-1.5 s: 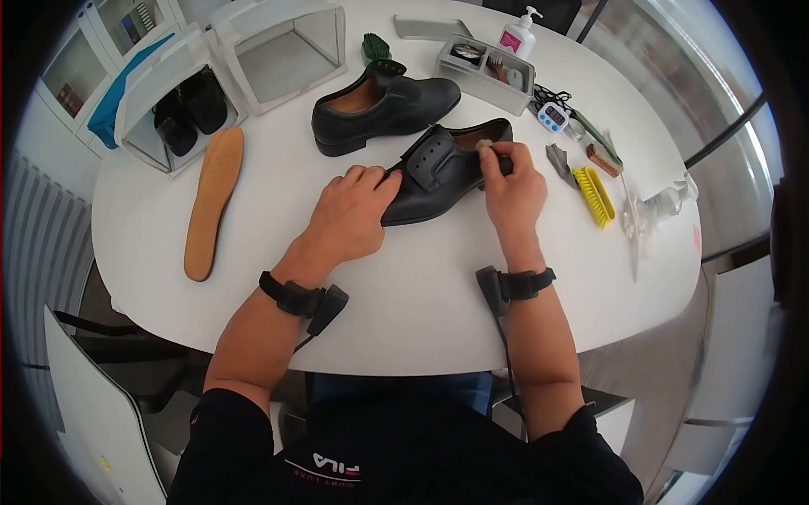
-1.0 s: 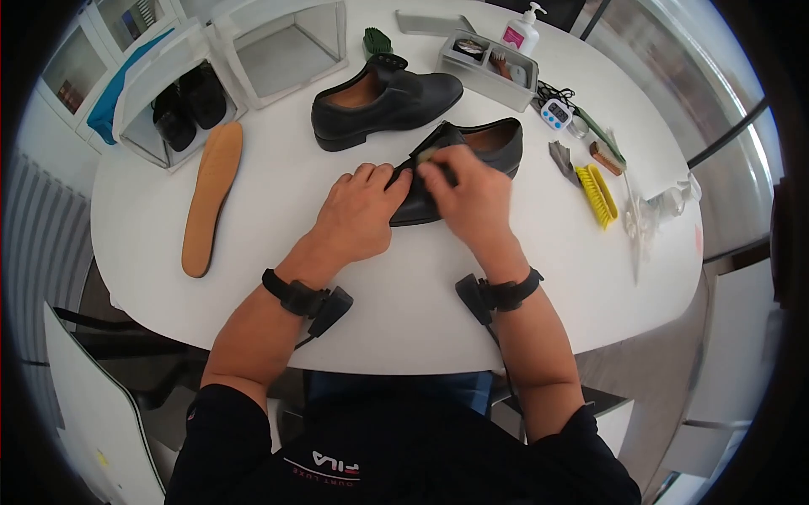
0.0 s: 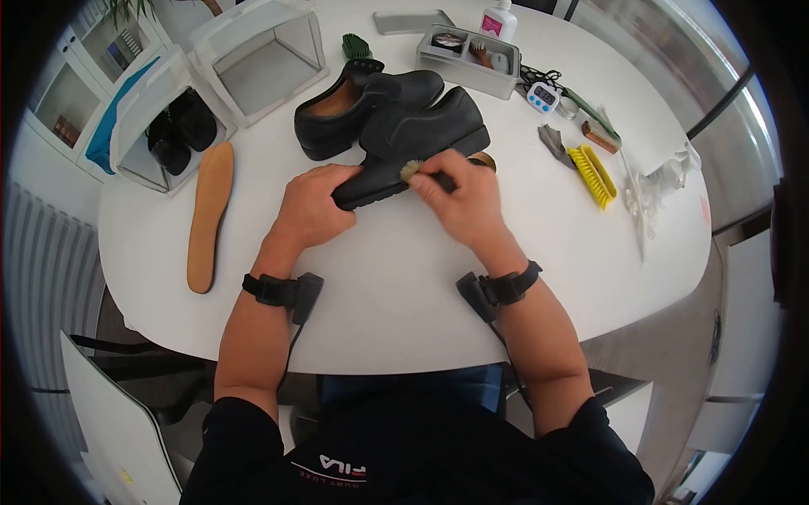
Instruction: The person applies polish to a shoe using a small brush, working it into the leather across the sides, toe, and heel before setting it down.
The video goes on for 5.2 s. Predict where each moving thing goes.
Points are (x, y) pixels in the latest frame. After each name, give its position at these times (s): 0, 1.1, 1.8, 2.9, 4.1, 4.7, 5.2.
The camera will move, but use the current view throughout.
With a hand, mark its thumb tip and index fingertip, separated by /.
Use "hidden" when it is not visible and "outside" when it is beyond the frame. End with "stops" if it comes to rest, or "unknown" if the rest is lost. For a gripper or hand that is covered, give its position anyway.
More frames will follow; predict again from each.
black leather shoe: (411, 146) (419, 150) (425, 144) (432, 148) (440, 156) (411, 154) (414, 154)
small black-handled polish brush: (425, 175) (450, 167) (419, 169) (413, 181) (415, 199) (472, 160) (459, 162)
left hand: (345, 207)/(358, 170) (385, 219)/(382, 162) (396, 229)/(377, 159) (388, 223)/(386, 164) (396, 229)/(390, 165) (378, 218)/(367, 171) (365, 221)/(362, 171)
right hand: (412, 183)/(424, 176) (431, 163)/(441, 163) (400, 173)/(413, 168) (413, 167)/(425, 164) (407, 201)/(419, 195) (461, 156)/(473, 158) (447, 159)/(459, 159)

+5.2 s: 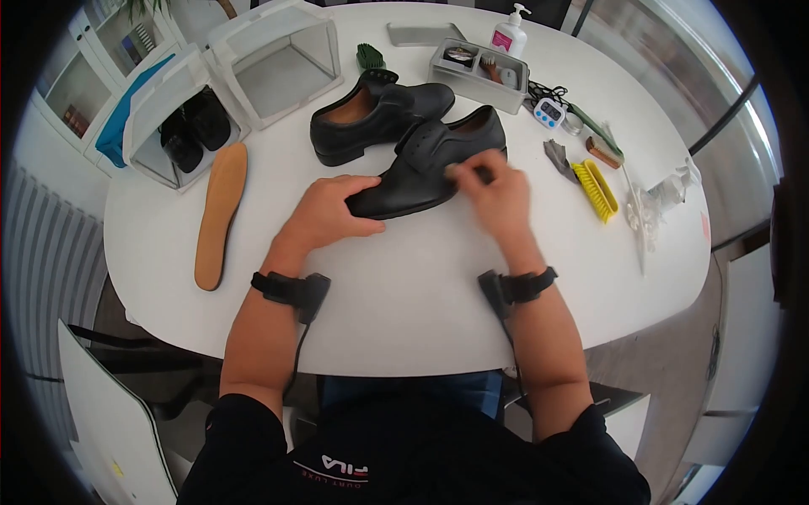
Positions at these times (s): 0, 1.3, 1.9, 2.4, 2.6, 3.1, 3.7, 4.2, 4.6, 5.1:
black leather shoe: (425, 164) (413, 171) (422, 186) (398, 201) (396, 212) (449, 227) (419, 191) (407, 188) (414, 176) (412, 164)
small black-handled polish brush: (468, 173) (512, 160) (454, 181) (482, 195) (473, 199) (487, 197) (476, 168) (457, 177) (457, 176) (451, 191)
left hand: (375, 226)/(374, 178) (463, 176)/(461, 158) (449, 173)/(459, 157) (451, 240)/(440, 221) (468, 258)/(445, 246) (408, 299)/(417, 291) (368, 222)/(373, 207) (399, 193)/(385, 180) (409, 204)/(393, 182) (432, 166)/(427, 178)
right hand: (456, 170)/(468, 170) (514, 148)/(510, 157) (452, 178)/(459, 174) (473, 187)/(477, 191) (470, 189)/(471, 192) (485, 182)/(488, 187) (476, 160)/(476, 165) (454, 170)/(456, 177) (454, 170)/(458, 177) (441, 191)/(449, 188)

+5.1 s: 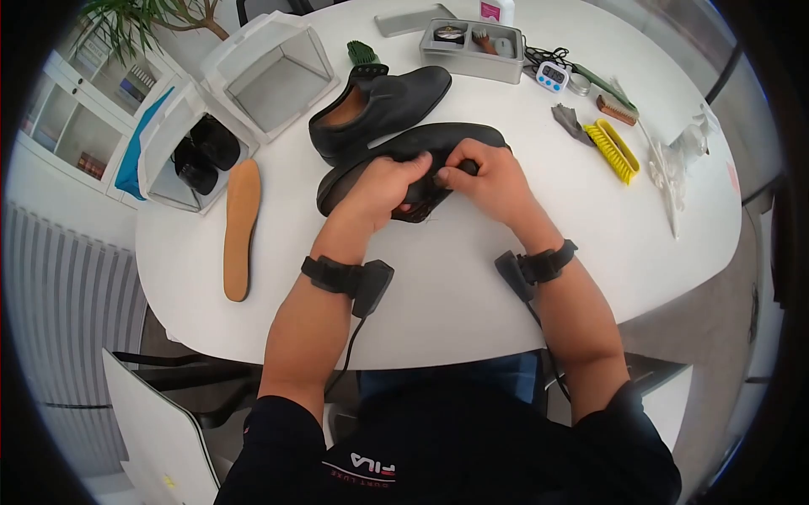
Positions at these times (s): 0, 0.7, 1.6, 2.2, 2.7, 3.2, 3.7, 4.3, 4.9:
black leather shoe: (411, 151) (396, 157) (399, 155) (401, 154) (398, 157) stops
small black-handled polish brush: (455, 173) (462, 162) (426, 181) (433, 179) (431, 180) (418, 196) (428, 204) (436, 194) (448, 163)
left hand: (430, 151)/(430, 163) (410, 168)/(418, 161) (409, 161)/(429, 148) (412, 158)/(421, 148) (409, 154)/(421, 149) (390, 160)/(400, 153) (392, 167)/(397, 159) (392, 166)/(395, 154) (414, 176)/(416, 167)
right hand: (444, 175)/(454, 170) (448, 162)/(458, 155) (410, 176)/(426, 163) (417, 181)/(428, 167) (418, 183)/(425, 175) (417, 203)/(423, 194) (425, 205)/(431, 197) (423, 201)/(433, 188) (439, 165)/(447, 155)

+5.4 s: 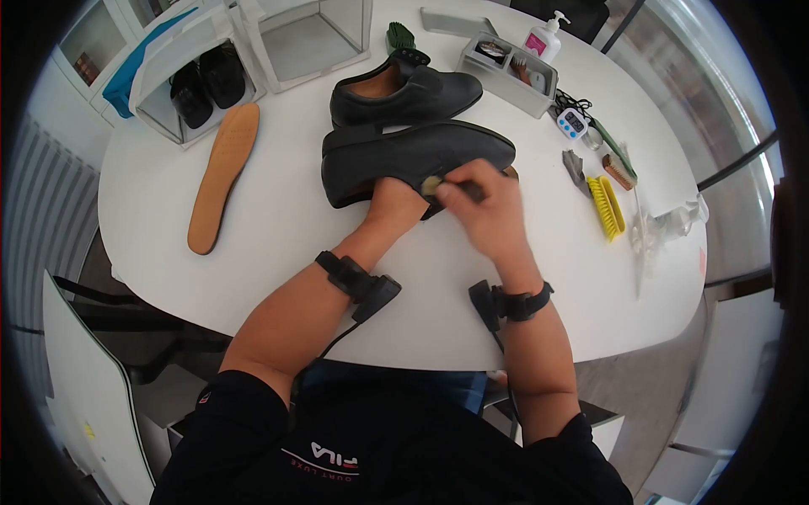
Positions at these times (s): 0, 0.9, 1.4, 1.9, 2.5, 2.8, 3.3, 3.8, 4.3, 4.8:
black leather shoe: (412, 158) (406, 170) (402, 163) (401, 165) (406, 186) stops
small black-handled polish brush: (447, 188) (459, 171) (462, 183) (464, 178) (462, 167) (393, 198) (512, 153) (509, 151) (443, 179) (433, 168)
left hand: (444, 176)/(441, 157) (452, 185)/(453, 169) (445, 179)/(444, 170) (448, 181)/(448, 167) (461, 200)/(463, 184) (426, 231)/(426, 213) (442, 200)/(446, 186) (426, 187)/(436, 173) (436, 185)/(446, 170) (448, 209)/(452, 191)
right hand: (442, 187)/(453, 180) (444, 170)/(457, 164) (457, 179)/(465, 173) (460, 173)/(472, 170) (453, 164)/(464, 163) (390, 207)/(398, 192) (503, 146)/(510, 150) (497, 144)/(504, 147) (439, 174)/(450, 171) (412, 163)/(428, 161)

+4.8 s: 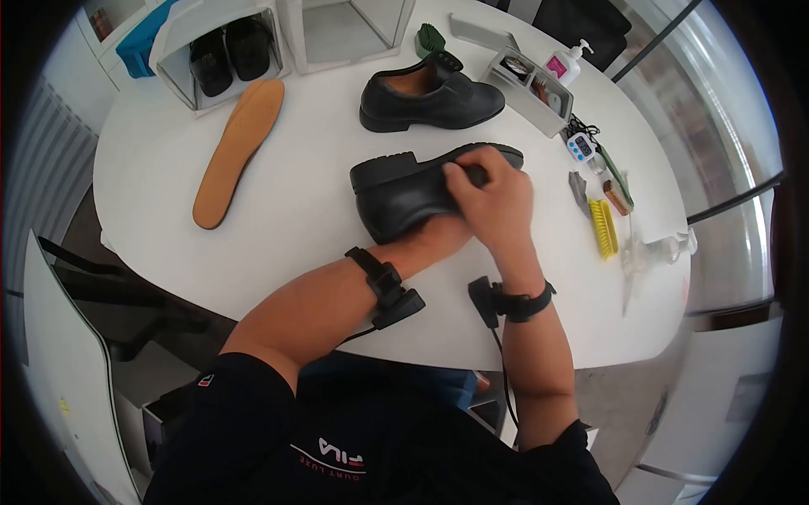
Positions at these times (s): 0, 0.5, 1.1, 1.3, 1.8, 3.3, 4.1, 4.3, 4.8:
black leather shoe: (425, 189) (422, 189) (437, 172) (417, 179) (433, 183) (431, 169) (433, 171) (443, 164) (451, 158)
small black-handled polish brush: (468, 173) (416, 163) (360, 198) (390, 165) (536, 159) (502, 179) (524, 177) (494, 182) (489, 187)
left hand: (461, 213)/(467, 196) (481, 220)/(489, 217) (450, 213)/(456, 205) (454, 209)/(460, 201) (472, 195)/(474, 187) (461, 197)/(462, 180) (454, 191)/(462, 179) (463, 188)/(470, 179) (461, 183)/(470, 176)
right hand: (450, 165)/(463, 165) (408, 160)/(420, 160) (356, 195)/(367, 188) (378, 168)/(395, 165) (535, 147)/(536, 157) (504, 171)/(506, 172) (514, 166)/(515, 171) (507, 168)/(500, 172) (498, 170)/(491, 171)

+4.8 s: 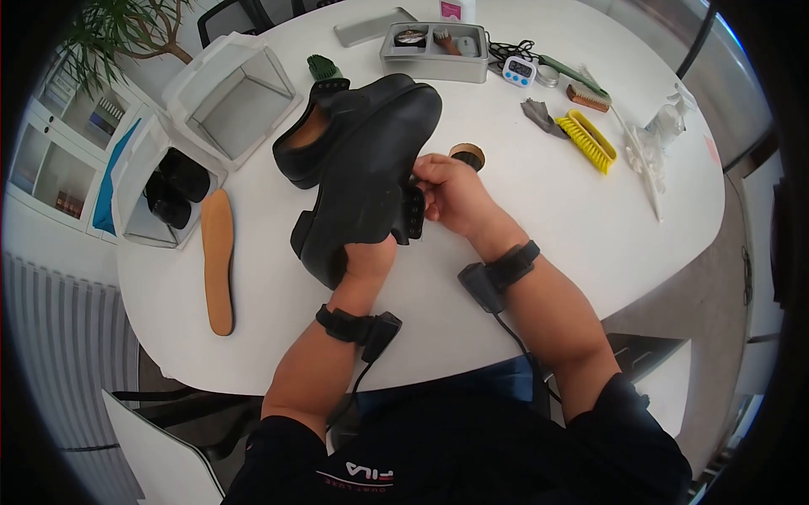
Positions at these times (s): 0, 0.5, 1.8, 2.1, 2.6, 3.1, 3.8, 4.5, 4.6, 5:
black leather shoe: (364, 181) (356, 196) (365, 204) (367, 206) (364, 213) (369, 214) (386, 219) (395, 203) stops
small black-handled polish brush: (422, 181) (426, 169) (422, 162) (434, 149) (391, 187) (401, 169) (428, 152) (305, 273) (301, 281) (315, 283)
left hand: (389, 196)/(391, 185) (394, 194)/(398, 182) (420, 206)/(412, 185) (416, 207)/(413, 189) (421, 207)/(418, 192) (422, 209)/(417, 190) (409, 203)/(416, 187) (375, 227)/(375, 209) (376, 227)/(376, 209) (374, 229)/(371, 214)
right hand: (421, 158)/(415, 165) (411, 163)/(416, 167) (419, 158)/(427, 153) (428, 151)/(438, 151) (399, 169)/(410, 162) (403, 163)/(412, 153) (416, 152)/(427, 153) (306, 277)/(306, 272) (305, 281)/(305, 278) (319, 279)/(323, 273)

